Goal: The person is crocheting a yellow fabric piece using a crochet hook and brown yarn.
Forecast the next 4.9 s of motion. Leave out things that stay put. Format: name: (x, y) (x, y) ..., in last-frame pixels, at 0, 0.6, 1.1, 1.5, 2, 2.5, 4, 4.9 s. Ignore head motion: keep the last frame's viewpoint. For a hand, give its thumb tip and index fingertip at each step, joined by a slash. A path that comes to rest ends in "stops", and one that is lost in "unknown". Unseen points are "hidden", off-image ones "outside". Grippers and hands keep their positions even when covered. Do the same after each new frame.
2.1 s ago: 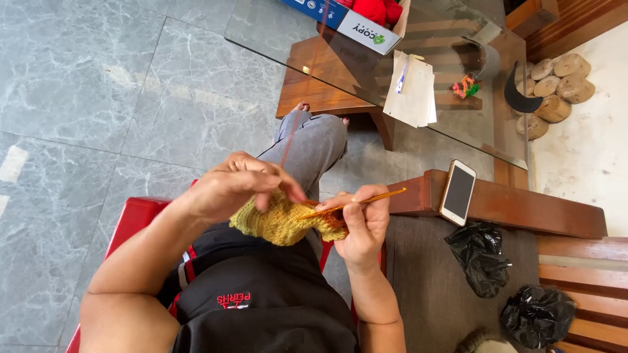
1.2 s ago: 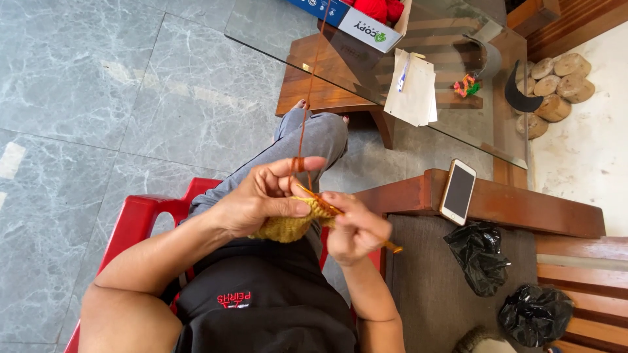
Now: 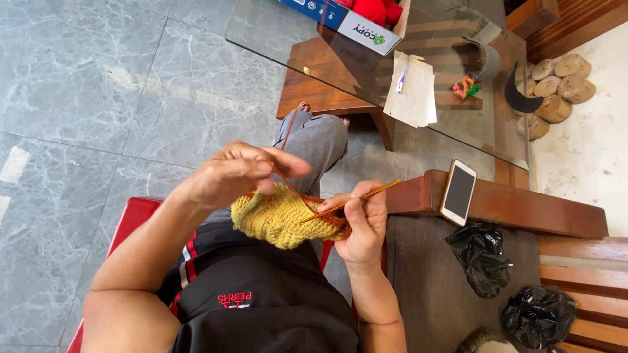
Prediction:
gold crochet hook: (351, 201) (322, 213) (353, 227) (360, 220) (338, 216) (350, 203) (345, 206) (353, 221)
brown yarn strand: (284, 145) (298, 145) (290, 140) (289, 146) (290, 148) (287, 146) (287, 153) (283, 148)
left hand: (270, 166)/(284, 177) (315, 211)/(286, 131) (299, 209)/(307, 133) (294, 205)/(310, 155) (306, 198)/(312, 149) (304, 203)/(307, 143) (299, 192)/(312, 166) (296, 199)/(301, 171)
right hand: (355, 200)/(358, 197) (318, 214)/(327, 219) (352, 230)/(354, 228) (365, 222)/(370, 220) (333, 214)/(331, 216) (341, 195)/(341, 200) (352, 202)/(344, 201) (351, 221)/(347, 219)

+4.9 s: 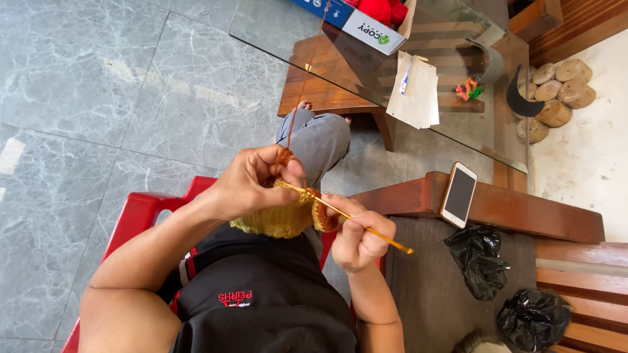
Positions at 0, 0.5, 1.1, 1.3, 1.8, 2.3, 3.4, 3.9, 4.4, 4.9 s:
gold crochet hook: (357, 222) (344, 217) (333, 209) (359, 218) (331, 207) (357, 227) (340, 206) (359, 192) (337, 227) (357, 220)
left hand: (300, 199)/(305, 170) (314, 200)/(298, 126) (309, 209)/(304, 127) (304, 199)/(308, 133) (315, 208)/(312, 145) (299, 201)/(318, 151) (309, 201)/(317, 145) (305, 204)/(319, 157) (304, 195)/(311, 152) (302, 195)/(308, 161)
right hand: (356, 222)/(352, 219) (341, 214)/(342, 212) (330, 208)/(327, 212) (362, 216)/(357, 216) (326, 207)/(327, 208) (357, 229)/(353, 228) (331, 203)/(335, 205) (365, 190)/(363, 191) (328, 219)/(321, 226) (353, 221)/(353, 221)

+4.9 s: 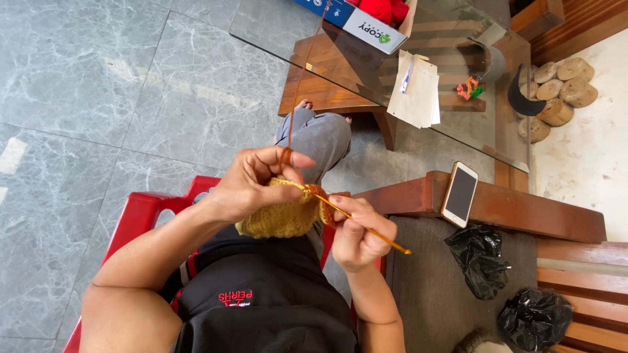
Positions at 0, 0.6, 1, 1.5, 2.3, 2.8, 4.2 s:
yellow crocheted piece with brown edging: (281, 214) (285, 223) (289, 215) (281, 219) (284, 213) (293, 221) (287, 225)
gold crochet hook: (357, 220) (342, 197) (357, 200) (329, 209) (359, 217) (333, 212) (344, 205)
brown yarn strand: (287, 150) (304, 156) (265, 127) (290, 141) (288, 140) (303, 154) (299, 157)
left hand: (302, 195)/(308, 160) (316, 216)/(326, 181) (283, 161)/(282, 146) (308, 203)/(294, 113) (304, 199)/(307, 135) (320, 218)/(318, 153) (315, 214)/(326, 164)
right hand: (353, 221)/(354, 221) (343, 196)/(340, 196) (363, 198)/(359, 199) (329, 218)/(340, 217) (358, 221)/(354, 219) (328, 215)/(325, 213) (344, 205)/(350, 205)

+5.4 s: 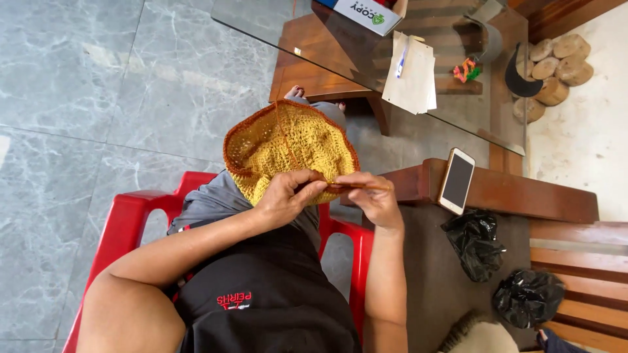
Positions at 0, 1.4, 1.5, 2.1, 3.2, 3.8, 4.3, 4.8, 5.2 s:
yellow crocheted piece with brown edging: (290, 152) (295, 162) (295, 162) (299, 161) (287, 159) (286, 161) (283, 164) (293, 178) (293, 175)
gold crochet hook: (343, 185) (363, 173) (362, 173) (353, 183) (364, 185) (333, 204) (366, 193) (363, 180) (359, 183)
brown yarn strand: (283, 132) (295, 138) (292, 139) (284, 139) (290, 143) (302, 150) (295, 150) (280, 142) (291, 177)
left hand: (324, 182)/(328, 184) (293, 182)/(297, 124) (289, 182)/(295, 129) (296, 190)/(276, 206) (306, 183)/(317, 147) (314, 190)/(320, 156) (316, 192)/(318, 166) (284, 149)/(282, 151) (284, 170)/(274, 191)
right hand: (348, 192)/(340, 177) (344, 174)/(341, 172) (344, 173)/(341, 172) (336, 186)/(334, 182) (354, 181)/(347, 182) (319, 200)/(319, 195) (362, 192)/(357, 189) (357, 180)/(351, 184) (353, 183)/(347, 185)

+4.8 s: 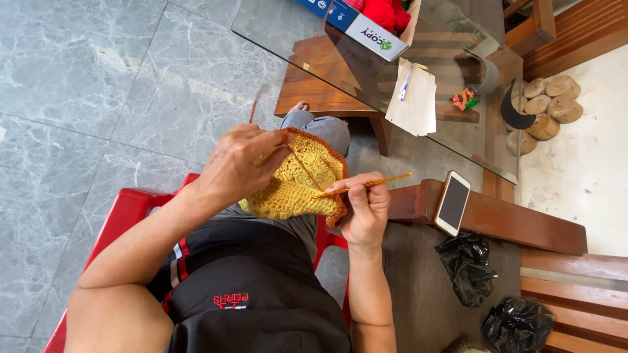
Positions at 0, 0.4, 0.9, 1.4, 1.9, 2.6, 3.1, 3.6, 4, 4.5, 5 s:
yellow crocheted piece with brown edging: (294, 178) (295, 176) (289, 171) (287, 173) (288, 173) (292, 188) (291, 185) (285, 188) (285, 200) (285, 204) (284, 207)
gold crochet hook: (363, 185) (359, 188) (333, 199) (354, 207) (353, 200) (355, 204) (339, 210) (366, 222) (365, 218) (352, 203) (357, 190)
brown yarn strand: (285, 142) (294, 176) (290, 138) (294, 145) (301, 151) (302, 142) (313, 147) (300, 145) (299, 152) (292, 151) (291, 144)
left hand: (288, 149)/(286, 151) (289, 168)/(277, 188) (312, 181)/(307, 134) (304, 188)/(311, 150) (318, 201)/(318, 178) (292, 171)/(297, 187) (321, 201)/(321, 150) (316, 209)/(331, 160) (299, 232)/(325, 199) (318, 221)/(333, 183) (304, 203)/(318, 175)
right hand: (357, 185)/(351, 188) (353, 188)/(346, 189) (328, 203)/(328, 194) (355, 213)/(348, 201) (355, 201)/(345, 195) (356, 203)/(346, 202) (332, 213)/(332, 206) (363, 222)/(355, 213) (368, 219)/(355, 214) (355, 205)/(345, 202) (364, 189)/(356, 190)

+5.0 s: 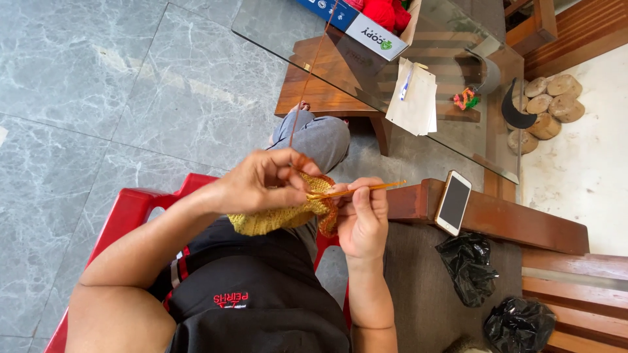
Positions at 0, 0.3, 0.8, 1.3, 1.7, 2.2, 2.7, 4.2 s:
yellow crocheted piece with brown edging: (285, 208) (286, 203) (286, 206) (286, 202) (285, 212) (290, 204) (295, 211) (303, 216)
gold crochet hook: (357, 190) (358, 186) (354, 189) (343, 162) (355, 195) (360, 192) (357, 224) (370, 199)
brown yarn strand: (290, 144) (267, 140) (297, 144) (280, 139) (299, 152) (263, 110) (318, 150) (305, 150)
left hand: (304, 204)/(318, 175) (296, 164)/(282, 185) (319, 206)/(310, 131) (302, 171)/(301, 137) (319, 195)/(324, 155) (288, 151)/(285, 141) (294, 200)/(309, 197) (323, 208)/(332, 144)
right hand: (364, 189)/(356, 190) (364, 184)/(356, 186) (354, 188)/(345, 189) (327, 195)/(322, 178) (330, 193)/(324, 181) (343, 186)/(338, 179) (349, 213)/(349, 204) (371, 198)/(361, 193)

